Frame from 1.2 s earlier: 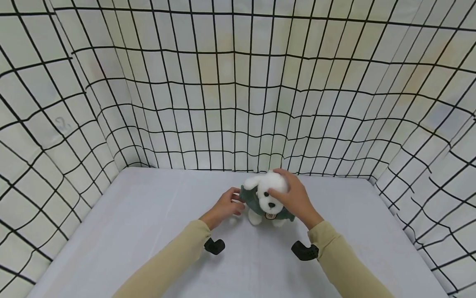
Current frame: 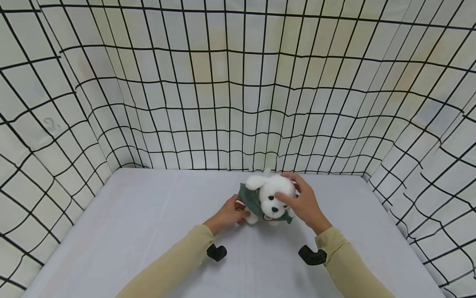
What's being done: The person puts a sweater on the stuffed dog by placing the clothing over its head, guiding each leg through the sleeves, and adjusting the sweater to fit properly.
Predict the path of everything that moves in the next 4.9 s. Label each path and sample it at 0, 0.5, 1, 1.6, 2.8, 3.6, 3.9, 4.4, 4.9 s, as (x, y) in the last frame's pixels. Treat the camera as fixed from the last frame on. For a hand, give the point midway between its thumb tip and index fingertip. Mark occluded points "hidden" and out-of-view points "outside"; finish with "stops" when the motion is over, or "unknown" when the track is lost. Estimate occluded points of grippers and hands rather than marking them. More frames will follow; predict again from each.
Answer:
white stuffed dog: (269, 199) (266, 196) (256, 193) (252, 199) (252, 215) (249, 216) stops
small green sweater: (253, 202) (248, 197) (240, 192) (242, 198) (250, 214) (249, 216) stops
left hand: (240, 206) (231, 198) (218, 187) (217, 187) (229, 199) (224, 198) (225, 199) (231, 199) (232, 197)
right hand: (268, 184) (268, 183) (261, 182) (261, 196) (260, 189) (250, 191) (247, 199) stops

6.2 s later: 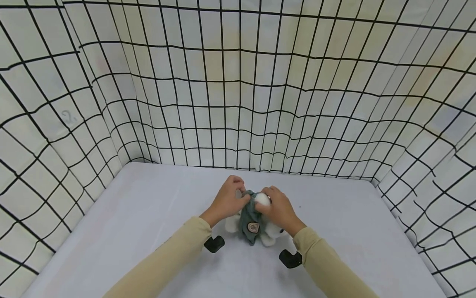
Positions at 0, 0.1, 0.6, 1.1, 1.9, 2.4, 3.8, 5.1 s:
white stuffed dog: (257, 219) (257, 218) (258, 217) (259, 217) (260, 218) (263, 209) (257, 218) (249, 220)
small green sweater: (251, 219) (251, 219) (250, 217) (251, 217) (252, 218) (255, 206) (264, 213) (258, 211)
left hand: (238, 197) (235, 196) (227, 200) (230, 201) (230, 223) (232, 205) (237, 193) (238, 199)
right hand: (248, 201) (250, 199) (253, 194) (256, 202) (264, 220) (268, 210) (268, 202) (251, 206)

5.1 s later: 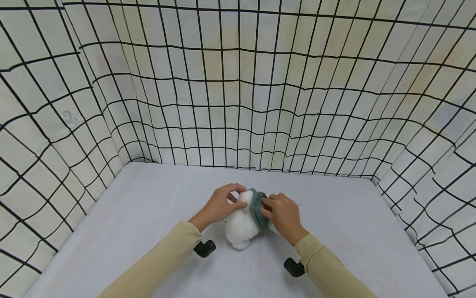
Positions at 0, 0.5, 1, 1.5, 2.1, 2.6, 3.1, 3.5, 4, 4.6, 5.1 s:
white stuffed dog: (249, 219) (249, 219) (249, 219) (249, 220) (255, 220) (258, 218) (260, 219) (267, 204) (270, 213) (272, 193) (280, 181)
small green sweater: (258, 209) (257, 209) (257, 209) (254, 211) (254, 216) (258, 217) (259, 217) (260, 200) (262, 205) (263, 190) (271, 176)
left hand: (238, 198) (243, 202) (246, 199) (239, 203) (232, 207) (234, 193) (247, 204) (241, 204) (240, 210) (240, 198) (241, 189)
right hand: (251, 205) (252, 203) (249, 205) (248, 205) (250, 204) (268, 198) (268, 210) (270, 201) (268, 215) (272, 199) (285, 188)

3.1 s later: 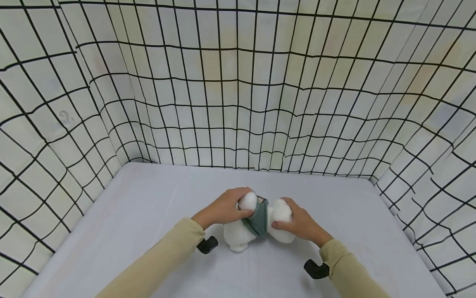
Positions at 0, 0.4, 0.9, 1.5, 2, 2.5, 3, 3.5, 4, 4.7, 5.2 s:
white stuffed dog: (258, 219) (265, 204) (268, 213) (270, 194) (278, 181) (278, 179) (276, 183) (276, 185) (275, 188) (273, 191) (271, 193)
small green sweater: (257, 217) (258, 201) (260, 205) (261, 190) (269, 176) (269, 173) (266, 179) (265, 183) (260, 187) (258, 189) (258, 193)
left hand: (245, 204) (239, 204) (238, 210) (238, 198) (239, 189) (239, 189) (239, 181) (241, 193) (232, 183) (235, 183) (238, 186)
right hand: (266, 210) (268, 202) (267, 215) (271, 199) (283, 188) (283, 186) (283, 187) (281, 188) (280, 192) (275, 196) (274, 195)

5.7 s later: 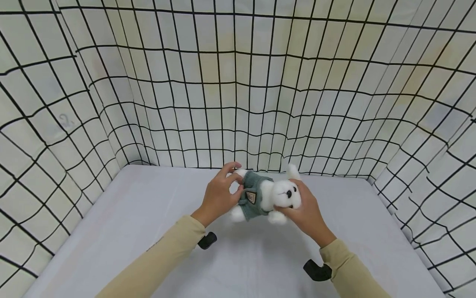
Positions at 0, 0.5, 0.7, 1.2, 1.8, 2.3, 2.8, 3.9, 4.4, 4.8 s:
white stuffed dog: (268, 196) (272, 189) (275, 186) (273, 188) (266, 180) (265, 177) (268, 184) (261, 195) stops
small green sweater: (255, 195) (262, 187) (266, 183) (264, 184) (259, 176) (257, 174) (264, 181) (257, 194) (259, 195) (261, 194)
left hand: (231, 184) (230, 181) (232, 187) (241, 191) (235, 186) (237, 184) (247, 193) (243, 212) (241, 202) (247, 203)
right hand: (272, 193) (281, 184) (286, 181) (286, 182) (294, 174) (271, 189) (261, 196) (259, 209) (261, 207) (260, 201)

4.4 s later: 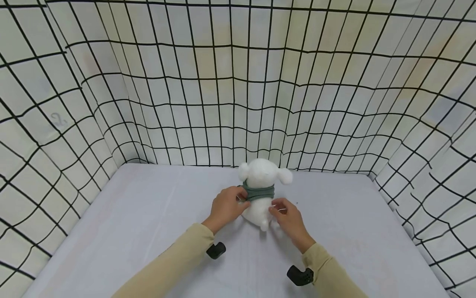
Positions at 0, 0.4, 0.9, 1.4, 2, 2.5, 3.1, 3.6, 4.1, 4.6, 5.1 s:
small green sweater: (258, 193) (260, 192) (258, 193) (257, 194) (257, 200) (258, 204) (258, 205) (257, 203) (256, 202) (253, 201) (261, 193)
left hand: (240, 201) (246, 201) (248, 205) (250, 207) (244, 211) (243, 219) (244, 226) (241, 212) (230, 208) (228, 204) (222, 196)
right hand: (260, 205) (259, 200) (252, 203) (258, 203) (265, 207) (265, 215) (264, 219) (258, 203) (252, 197) (252, 197) (259, 192)

